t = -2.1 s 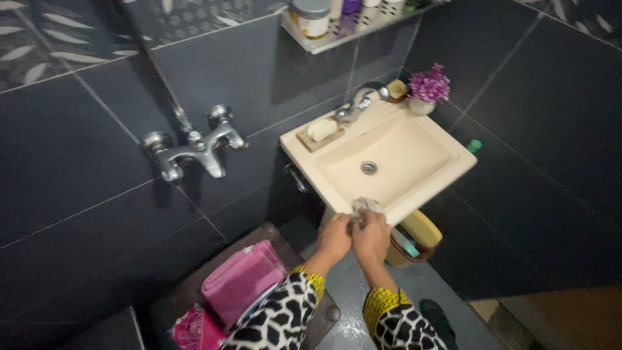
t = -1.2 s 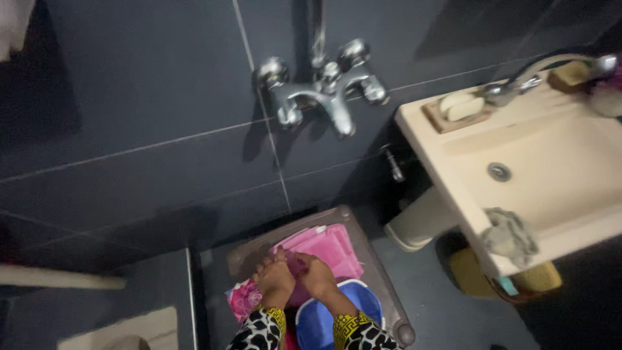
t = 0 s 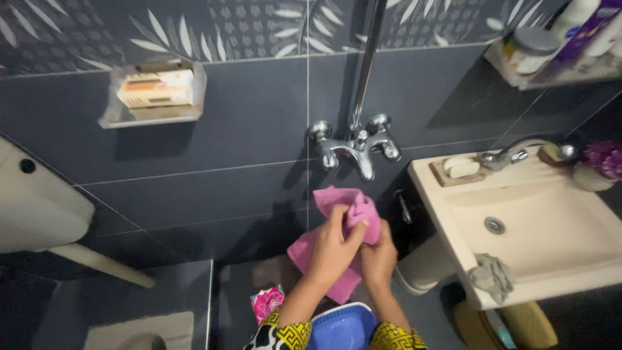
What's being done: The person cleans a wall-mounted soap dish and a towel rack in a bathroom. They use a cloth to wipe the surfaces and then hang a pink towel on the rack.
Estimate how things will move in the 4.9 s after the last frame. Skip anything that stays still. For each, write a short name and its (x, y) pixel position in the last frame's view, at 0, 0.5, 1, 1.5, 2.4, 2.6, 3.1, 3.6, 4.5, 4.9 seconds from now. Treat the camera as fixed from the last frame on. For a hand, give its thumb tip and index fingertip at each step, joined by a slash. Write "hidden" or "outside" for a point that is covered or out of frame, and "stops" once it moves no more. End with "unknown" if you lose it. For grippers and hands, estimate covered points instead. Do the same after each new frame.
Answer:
pink towel: (340, 233) (383, 253) (479, 341) (562, 330) (593, 345) outside outside hidden hidden hidden
grey-white cleaning cloth: (492, 277) (492, 277) hidden hidden (567, 299) outside outside hidden hidden hidden
left hand: (365, 225)/(350, 211) (397, 267)/(363, 201) (473, 272)/(431, 247) (540, 268)/(493, 249) (575, 281)/(525, 264) outside/(581, 285) outside unknown
right hand: (363, 232)/(370, 217) (422, 217)/(418, 203) (490, 253)/(488, 252) (480, 261)/(484, 253) (582, 296)/(557, 281) outside unknown

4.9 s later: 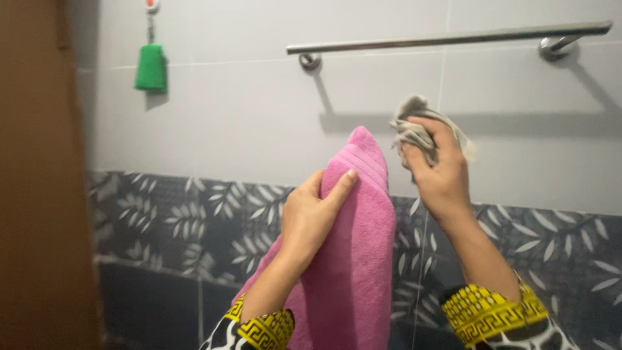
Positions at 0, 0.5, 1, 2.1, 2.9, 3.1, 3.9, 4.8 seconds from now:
pink towel: (348, 253) (367, 189) (387, 174) (328, 151) (294, 158) (317, 155) (411, 157) (405, 162)
grey-white cleaning cloth: (423, 131) (428, 64) (472, 48) (378, 38) (320, 38) (347, 35) (517, 29) (521, 27)
left hand: (352, 175)/(338, 187) (366, 124)/(349, 143) (389, 110)/(369, 132) (357, 65)/(326, 40) (332, 102)/(284, 35) (351, 100)/(308, 26) (460, 97)/(430, 25) (448, 96)/(403, 23)
right hand: (408, 145)/(414, 123) (407, 90)/(406, 64) (432, 73)/(442, 40) (364, 66)/(352, 42) (318, 71)/(313, 59) (343, 68)/(340, 54) (493, 57)/(491, 23) (509, 54)/(499, 19)

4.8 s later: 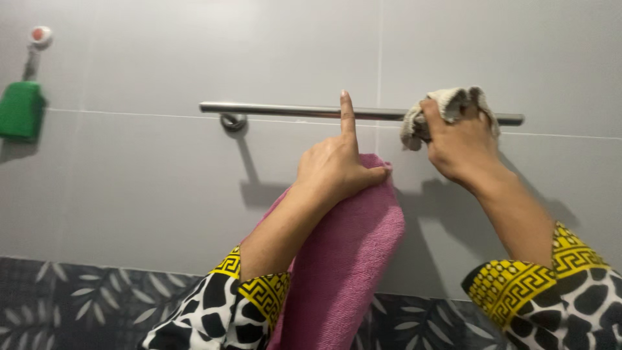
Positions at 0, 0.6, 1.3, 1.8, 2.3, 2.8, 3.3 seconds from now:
pink towel: (340, 251) (245, 246) (180, 252) (255, 256) (358, 254) (398, 266) (376, 291)
grey-white cleaning cloth: (447, 112) (315, 103) (250, 106) (365, 112) (479, 118) (552, 129) (502, 172)
left hand: (385, 175)/(334, 93) (287, 169)/(234, 81) (230, 173)/(169, 88) (301, 180)/(249, 94) (402, 179)/(355, 93) (449, 181)/(421, 150) (416, 192)/(391, 177)
right hand: (440, 136)/(427, 102) (307, 133)/(289, 98) (250, 129)/(224, 97) (361, 129)/(341, 100) (476, 134)/(460, 104) (539, 145)/(548, 116) (482, 185)/(495, 156)

